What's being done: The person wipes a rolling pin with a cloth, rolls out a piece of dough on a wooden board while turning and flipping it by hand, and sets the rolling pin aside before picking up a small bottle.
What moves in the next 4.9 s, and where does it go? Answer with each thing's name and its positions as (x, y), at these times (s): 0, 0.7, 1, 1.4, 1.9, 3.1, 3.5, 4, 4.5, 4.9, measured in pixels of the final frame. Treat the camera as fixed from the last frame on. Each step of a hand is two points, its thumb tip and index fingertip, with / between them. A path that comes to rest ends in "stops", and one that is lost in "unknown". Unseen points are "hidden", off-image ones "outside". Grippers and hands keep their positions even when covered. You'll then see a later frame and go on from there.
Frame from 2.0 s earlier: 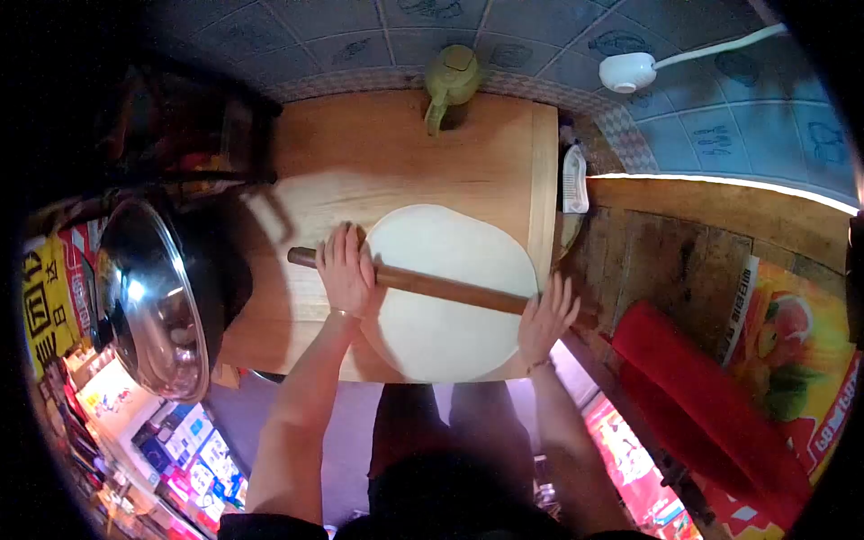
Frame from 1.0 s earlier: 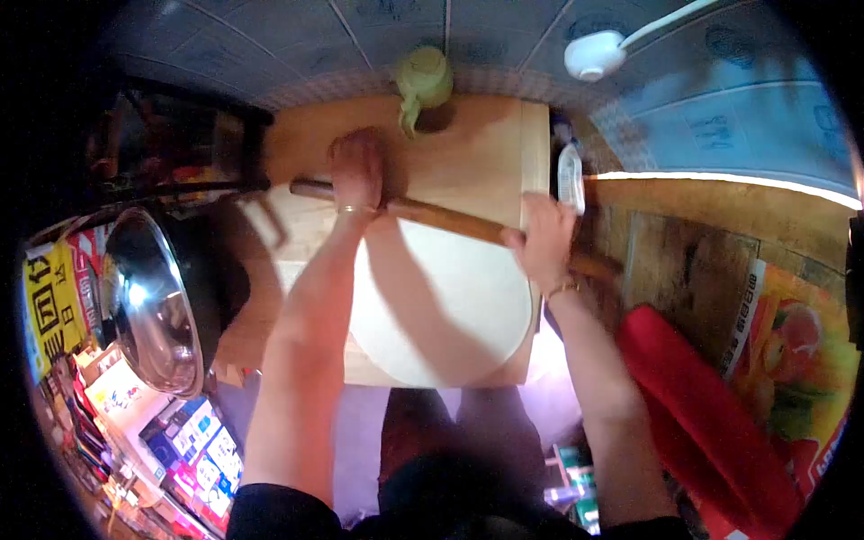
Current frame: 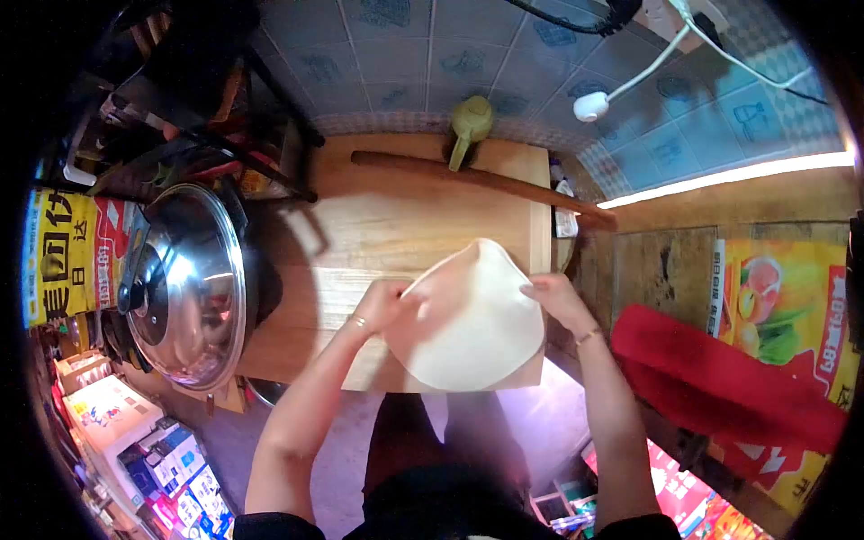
wooden rolling pin: (486, 180) (486, 180) (472, 175) (447, 304) (442, 285) (442, 240) (444, 206) (450, 195) stops
round sheet of dough: (466, 319) (445, 304) (437, 306) (438, 303) (438, 303) (438, 303) (438, 303) (440, 296) (445, 294) (455, 307)
left hand: (416, 294)/(411, 297) (404, 351)/(406, 343) (407, 363)/(407, 364) (380, 312)/(371, 292) (365, 263)/(347, 242) (369, 226)/(358, 207) (366, 182)/(359, 166) (386, 248)/(376, 249) (390, 281)/(387, 286) (390, 342)/(396, 339)
right hand: (523, 286)/(522, 285) (506, 315)/(500, 314) (515, 201)/(524, 178) (491, 311)/(493, 284) (490, 244)/(500, 218) (493, 234)/(500, 216) (499, 178)/(500, 168) (507, 320)/(509, 329) (505, 324)/(499, 299) (542, 250)/(547, 235)

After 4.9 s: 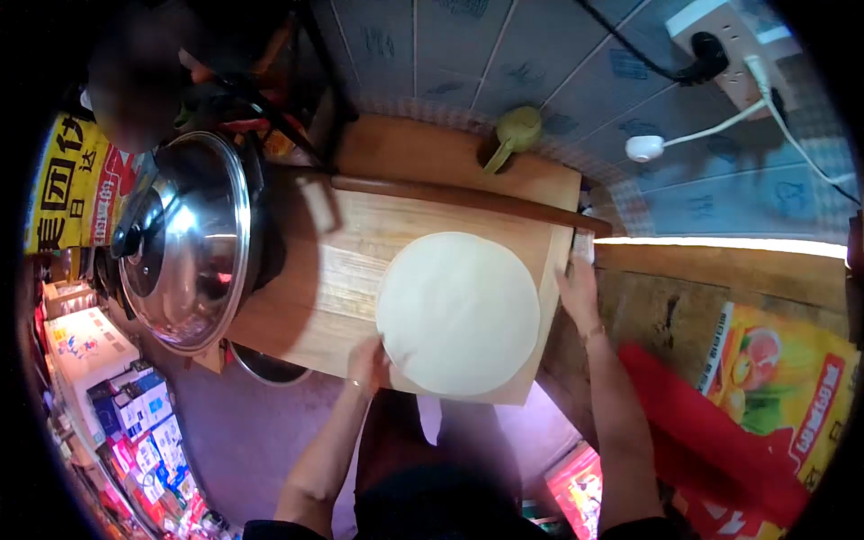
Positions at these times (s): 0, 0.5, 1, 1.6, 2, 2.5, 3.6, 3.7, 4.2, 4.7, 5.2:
wooden rolling pin: (473, 198) (468, 282) (476, 273) (478, 254) (488, 218) (494, 188) (494, 188) (494, 188) (479, 231) (463, 237) (465, 216)
left hand: (386, 336)/(392, 334) (394, 283)/(390, 263) (402, 216)/(396, 199) (409, 224)/(400, 202) (424, 169)/(420, 150) (400, 250)/(392, 245) (401, 348)/(400, 341) (393, 341)/(396, 336) (397, 267)/(389, 240) (384, 196)/(376, 180) (387, 185)/(379, 178)
right hand: (556, 275)/(564, 261) (525, 305)/(534, 282) (550, 264)/(562, 243) (535, 270)/(546, 250) (551, 214)/(555, 201) (550, 283)/(559, 273) (556, 344)/(552, 333) (556, 310)/(560, 300) (527, 268)/(535, 245) (524, 216)/(533, 197) (520, 222)/(535, 205)

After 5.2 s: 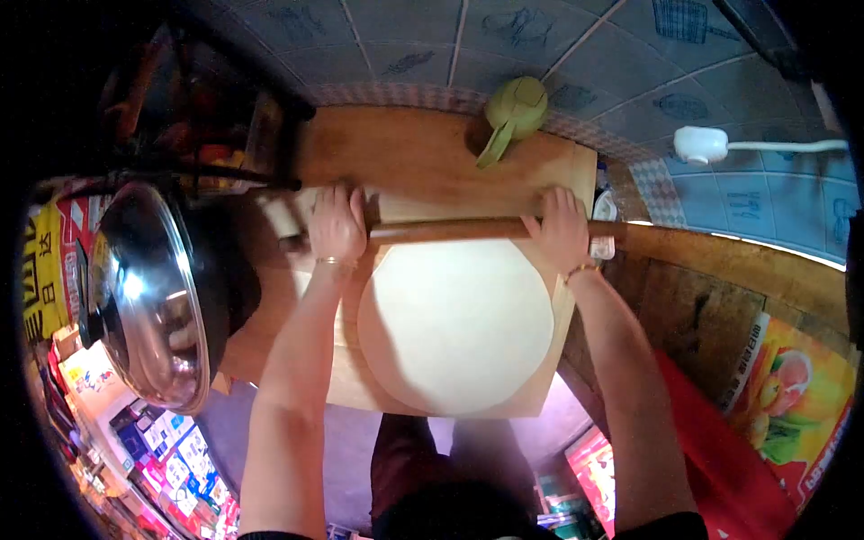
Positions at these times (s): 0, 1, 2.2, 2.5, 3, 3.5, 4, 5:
wooden rolling pin: (455, 229) (511, 240) (532, 267) (529, 299) (549, 271) (525, 332) (531, 359) (493, 387)
left hand: (356, 196)/(346, 186) (429, 145)/(424, 130) (452, 181)/(448, 167) (470, 213)/(472, 188) (486, 181)/(479, 171) (422, 340)/(405, 316) (433, 374)/(423, 350) (412, 382)/(393, 360)
right hand: (527, 222)/(543, 198) (570, 244)/(581, 237) (568, 334)/(587, 326) (558, 353)/(585, 345) (587, 329)/(597, 329) (586, 312)/(597, 294) (586, 330)/(595, 304) (551, 354)/(563, 327)

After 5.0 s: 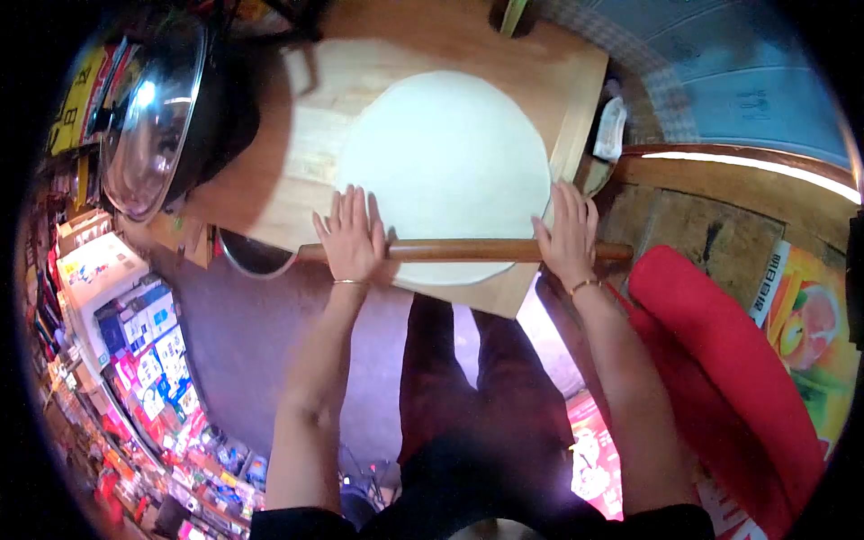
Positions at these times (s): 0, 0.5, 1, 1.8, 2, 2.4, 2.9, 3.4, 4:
wooden rolling pin: (463, 250) (452, 269) (397, 239) (413, 139) (425, 119) (436, 88) (453, 47) (448, 53) (448, 53)
small oil bottle with green lid: (513, 12) (513, 12) (513, 12) (513, 12) (513, 12) (513, 12) (513, 12) outside (474, 292)
left hand: (375, 225)/(360, 193) (351, 258)/(358, 231) (352, 183)/(350, 148) (332, 96)/(321, 75) (333, 97)/(322, 77) (343, 49)/(334, 35) (371, 104)/(360, 104) (363, 147)/(364, 158) (284, 246)/(292, 245)
right hand: (536, 226)/(553, 196) (524, 301)/(532, 272) (490, 269)/(519, 246) (523, 103)/(534, 80) (530, 109)/(540, 86) (529, 75)/(539, 58) (525, 74)/(542, 55) outside (507, 280)/(490, 316)

